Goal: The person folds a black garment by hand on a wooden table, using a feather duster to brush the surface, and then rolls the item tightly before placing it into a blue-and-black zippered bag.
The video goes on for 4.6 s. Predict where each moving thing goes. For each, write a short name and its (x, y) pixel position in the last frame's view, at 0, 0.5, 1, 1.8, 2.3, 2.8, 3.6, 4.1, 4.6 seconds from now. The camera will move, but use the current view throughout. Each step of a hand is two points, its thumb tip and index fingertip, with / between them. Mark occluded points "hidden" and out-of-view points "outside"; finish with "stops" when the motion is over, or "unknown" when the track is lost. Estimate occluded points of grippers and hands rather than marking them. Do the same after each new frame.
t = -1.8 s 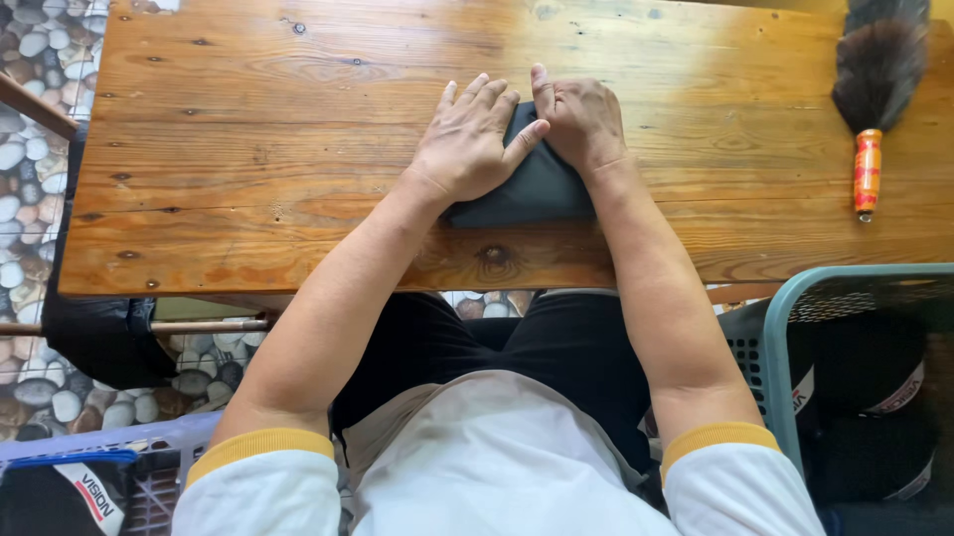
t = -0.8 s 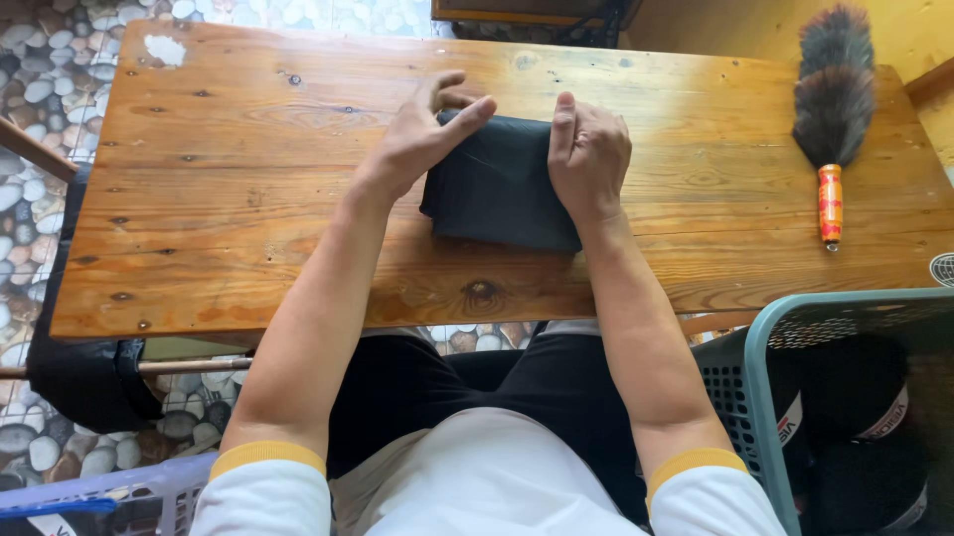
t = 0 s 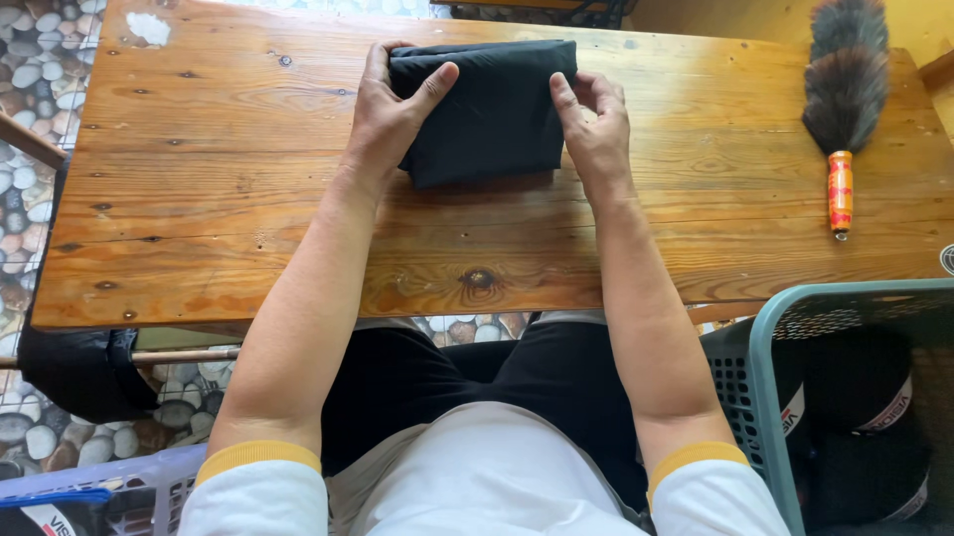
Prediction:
folded black garment: (484, 113) (482, 112) (512, 135) (555, 103) (554, 101) (540, 144) (520, 95) (518, 114) (518, 133)
left hand: (453, 70)/(420, 55) (451, 70)/(417, 53) (510, 111)/(464, 35) (520, 114)/(495, 117) (510, 107)/(474, 114) (513, 150)/(487, 62) (488, 111)/(464, 67) (487, 124)/(471, 77) (500, 131)/(482, 90)
right hand: (556, 80)/(567, 77) (552, 87)/(562, 78) (538, 95)/(550, 77) (611, 58)/(609, 63) (599, 59)/(607, 62) (519, 109)/(551, 85) (572, 77)/(609, 38) (572, 102)/(564, 87) (576, 96)/(597, 37)

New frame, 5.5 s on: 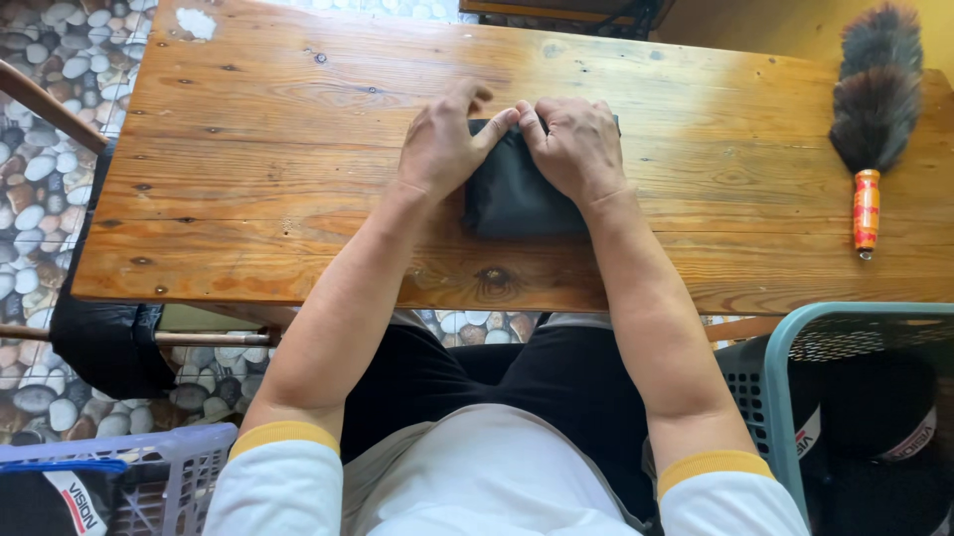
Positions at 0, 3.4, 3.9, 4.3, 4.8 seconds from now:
folded black garment: (534, 177) hidden hidden hidden (539, 134)
black pouch with blue zipper: hidden outside outside outside (5, 279)
left hand: (522, 116)/(497, 106) outside outside outside (56, 86)/(63, 114)

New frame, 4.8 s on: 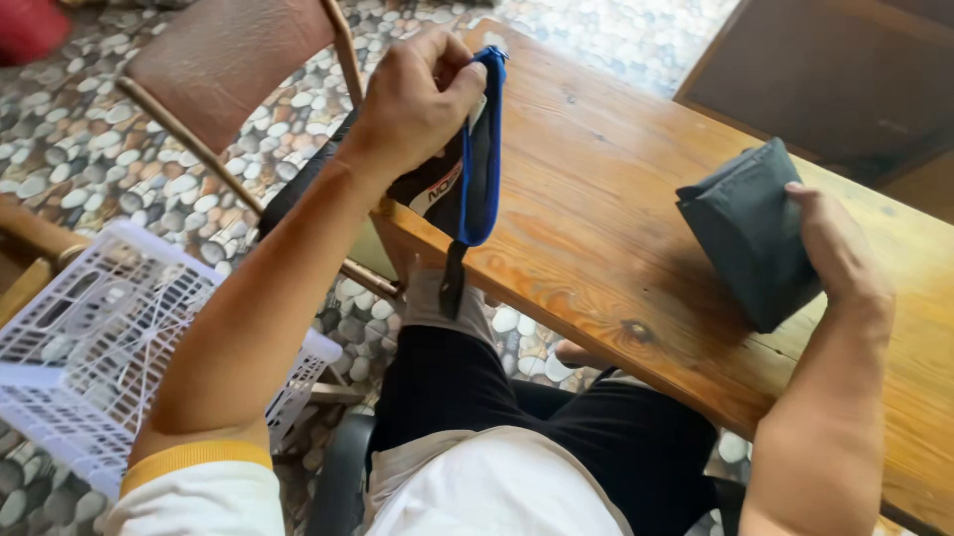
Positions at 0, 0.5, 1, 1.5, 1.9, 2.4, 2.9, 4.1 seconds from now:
folded black garment: (753, 234) (764, 284) (772, 271) (779, 251) (790, 221) (792, 210) (788, 213) (825, 227)
black pouch with blue zipper: (452, 164) (547, 176) (588, 182) (633, 167) (679, 100) (748, 13) (792, 16) (761, 84)
left hand: (479, 66)/(470, 83) (649, 130)/(624, 134) (684, 131)/(667, 130) (739, 111)/(723, 104) (780, 112)/(752, 102) (792, 125)/(809, 117) (797, 143)/(813, 140) (721, 173)/(658, 109)
right hand: (796, 184)/(789, 197) (774, 253)/(785, 238) (791, 266)/(813, 239) (805, 249)/(830, 205) (803, 237)/(866, 191) (780, 227)/(855, 182) (767, 223)/(825, 170) (790, 220)/(893, 183)

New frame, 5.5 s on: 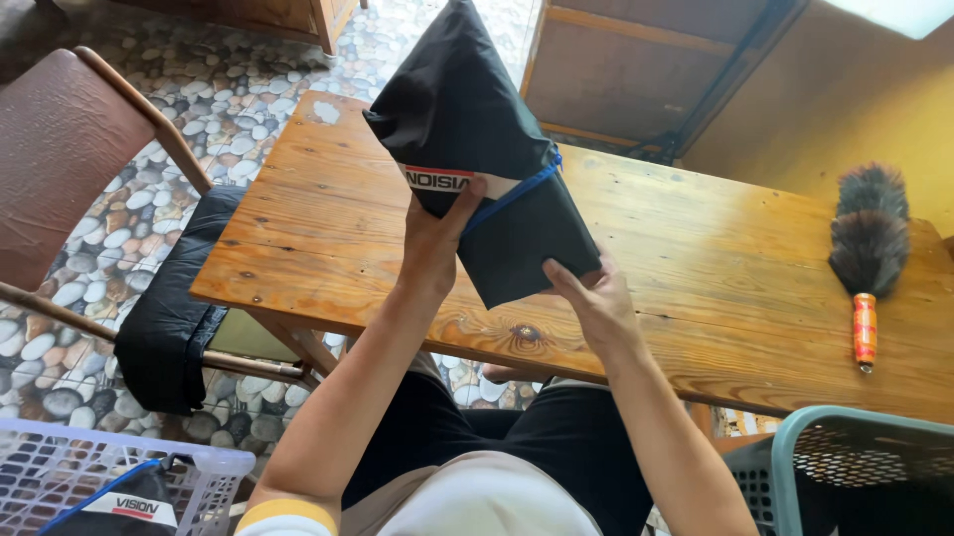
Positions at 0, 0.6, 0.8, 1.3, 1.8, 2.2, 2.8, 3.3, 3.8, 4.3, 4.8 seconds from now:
folded black garment: (528, 238) (539, 279) hidden hidden hidden hidden hidden hidden (658, 238) (652, 226) (653, 217)
black pouch with blue zipper: (459, 119) (516, 181) (518, 190) (514, 195) (506, 195) (541, 198) (553, 246) (608, 240) (663, 253) (664, 231) (670, 224)
left hand: (488, 175)/(453, 160) (544, 252)/(492, 214) (528, 227)/(492, 203) (534, 237)/(497, 207) (527, 229)/(490, 211) (548, 241)/(527, 218) (523, 224)/(512, 205) (558, 275)/(559, 246) (617, 280)/(629, 210) (640, 249)/(644, 210) (641, 225)/(639, 212)
right hand: (548, 267)/(563, 233) (552, 256)/(567, 239) (556, 261)/(572, 241) (549, 265)/(566, 244) (576, 277)/(583, 260) (598, 270)/(616, 266) (612, 258)/(628, 241) (670, 237)/(678, 200) (683, 259)/(668, 224) (667, 257)/(669, 223) (660, 241)/(667, 230)

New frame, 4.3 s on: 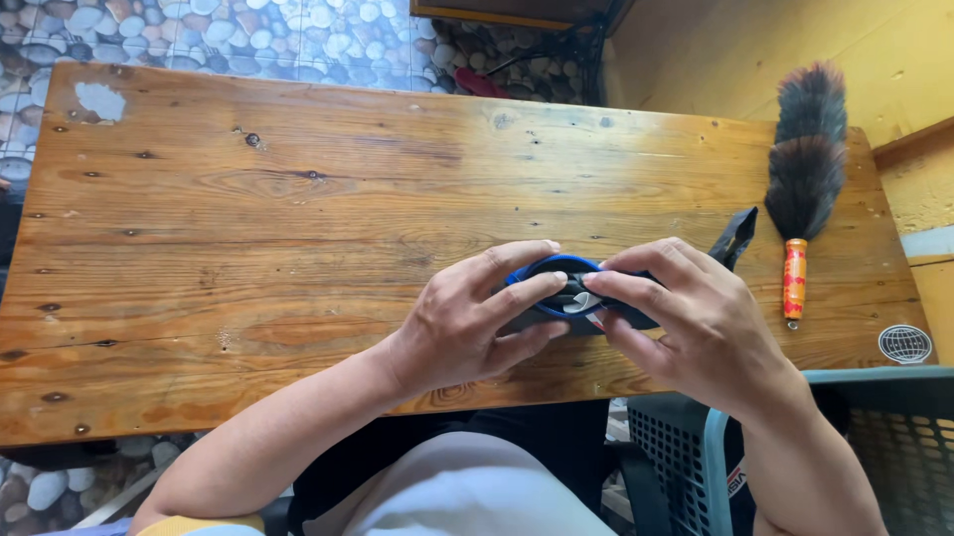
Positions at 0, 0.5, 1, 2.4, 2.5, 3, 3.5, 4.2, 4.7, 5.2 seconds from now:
folded black garment: (572, 287) (572, 282) (573, 280) (566, 285) (564, 286) (555, 287) (547, 289) hidden hidden hidden
black pouch with blue zipper: (589, 295) (594, 294) (591, 294) (583, 294) (582, 295) (574, 299) (566, 300) (562, 303) (572, 301) (564, 307)
left hand: (560, 326)/(560, 279) (556, 316)/(554, 289) (559, 315)/(554, 284) (558, 320)/(547, 284) (555, 318)/(546, 284) (551, 317)/(538, 297) (542, 323)/(522, 252) (537, 315)/(532, 282) (533, 312)/(531, 276) (524, 307)/(525, 294)
right hand: (595, 314)/(593, 282) (584, 303)/(592, 288) (581, 303)/(593, 274) (572, 325)/(572, 301) (572, 325)/(571, 298) (568, 319)/(567, 296) (569, 319)/(564, 300) (565, 318)/(567, 293) (507, 332)/(505, 304) (488, 312)/(496, 322)

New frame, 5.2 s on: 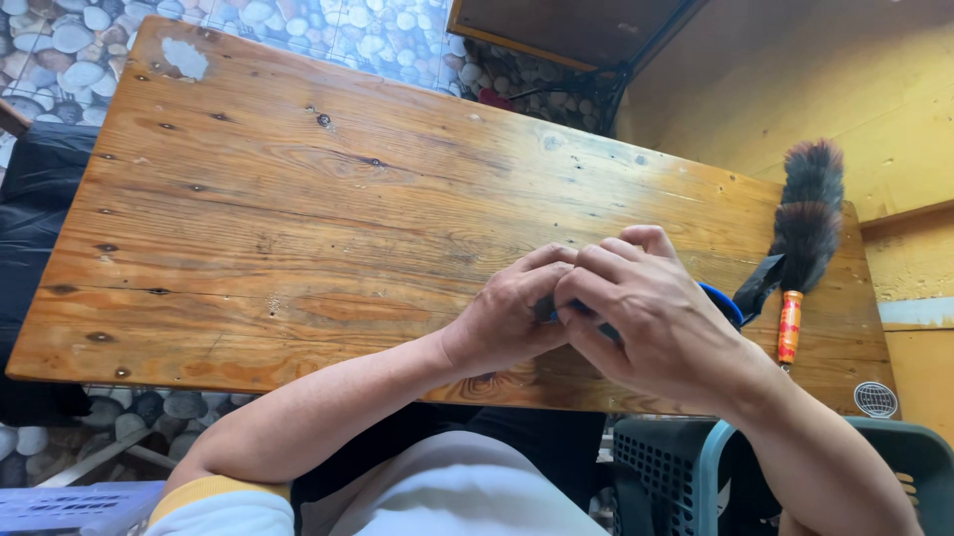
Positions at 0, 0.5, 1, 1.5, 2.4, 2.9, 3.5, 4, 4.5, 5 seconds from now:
folded black garment: hidden (717, 312) (721, 314) (720, 313) (715, 313) (652, 306) (656, 308) (665, 314) (673, 302) (660, 287)
left hand: (589, 309)/(592, 298) (583, 304)/(599, 284) (582, 293)/(597, 268) (583, 296)/(585, 278) (577, 306)/(583, 288) (575, 300)/(577, 288) (570, 299)/(574, 290) (576, 304)/(568, 290) (559, 287)/(556, 277) (613, 313)/(616, 273)
right hand: (566, 307)/(570, 317) (578, 296)/(564, 283) (603, 284)/(595, 265) (591, 289)/(588, 270) (600, 290)/(597, 277) (600, 289)/(605, 274) (608, 285)/(613, 278) (620, 287)/(622, 281) (637, 302)/(658, 278) (626, 326)/(627, 290)

